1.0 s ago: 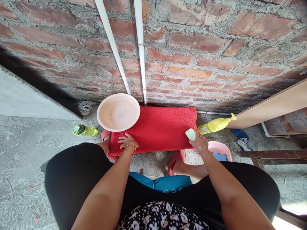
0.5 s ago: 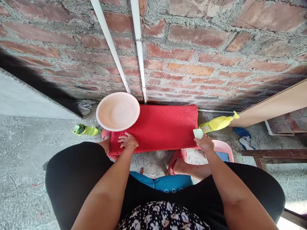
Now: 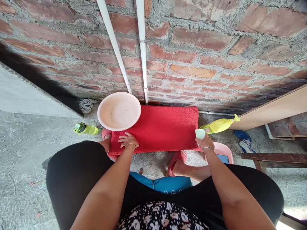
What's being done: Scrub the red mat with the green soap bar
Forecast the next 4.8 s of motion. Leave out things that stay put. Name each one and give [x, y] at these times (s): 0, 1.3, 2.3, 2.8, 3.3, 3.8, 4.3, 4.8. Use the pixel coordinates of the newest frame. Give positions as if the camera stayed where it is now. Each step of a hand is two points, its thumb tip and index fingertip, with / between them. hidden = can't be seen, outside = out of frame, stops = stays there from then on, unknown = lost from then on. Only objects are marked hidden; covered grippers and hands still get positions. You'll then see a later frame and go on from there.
pale green soap bar: [201, 134] [195, 137] [201, 133] [198, 130] [171, 132] [184, 131] [172, 129] [173, 128]
right hand: [196, 138]/[204, 135] [193, 142]/[200, 138] [195, 135]/[204, 134] [194, 133]/[201, 131] [171, 137]/[176, 128] [181, 136]/[188, 130] [172, 134]/[176, 127] [172, 134]/[178, 127]

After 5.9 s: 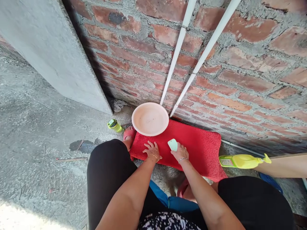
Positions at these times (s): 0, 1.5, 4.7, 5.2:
pale green soap bar: [173, 146] [177, 153] [179, 161] [179, 161]
pale pink plastic basin: [150, 119] [150, 119] [151, 121] [154, 111]
right hand: [173, 151]/[178, 144] [178, 161]/[182, 153] outside unknown

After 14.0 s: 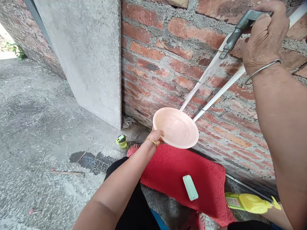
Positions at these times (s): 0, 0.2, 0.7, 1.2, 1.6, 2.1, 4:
pale pink plastic basin: [176, 128] [176, 128] [175, 127] [176, 128] [175, 128] [174, 130] [163, 142]
left hand: [166, 135]/[161, 126] [166, 135]/[161, 126] [164, 135]/[160, 125] [165, 136]/[160, 125] [165, 136]/[160, 126] [164, 139]/[159, 129] [152, 136]/[150, 132]

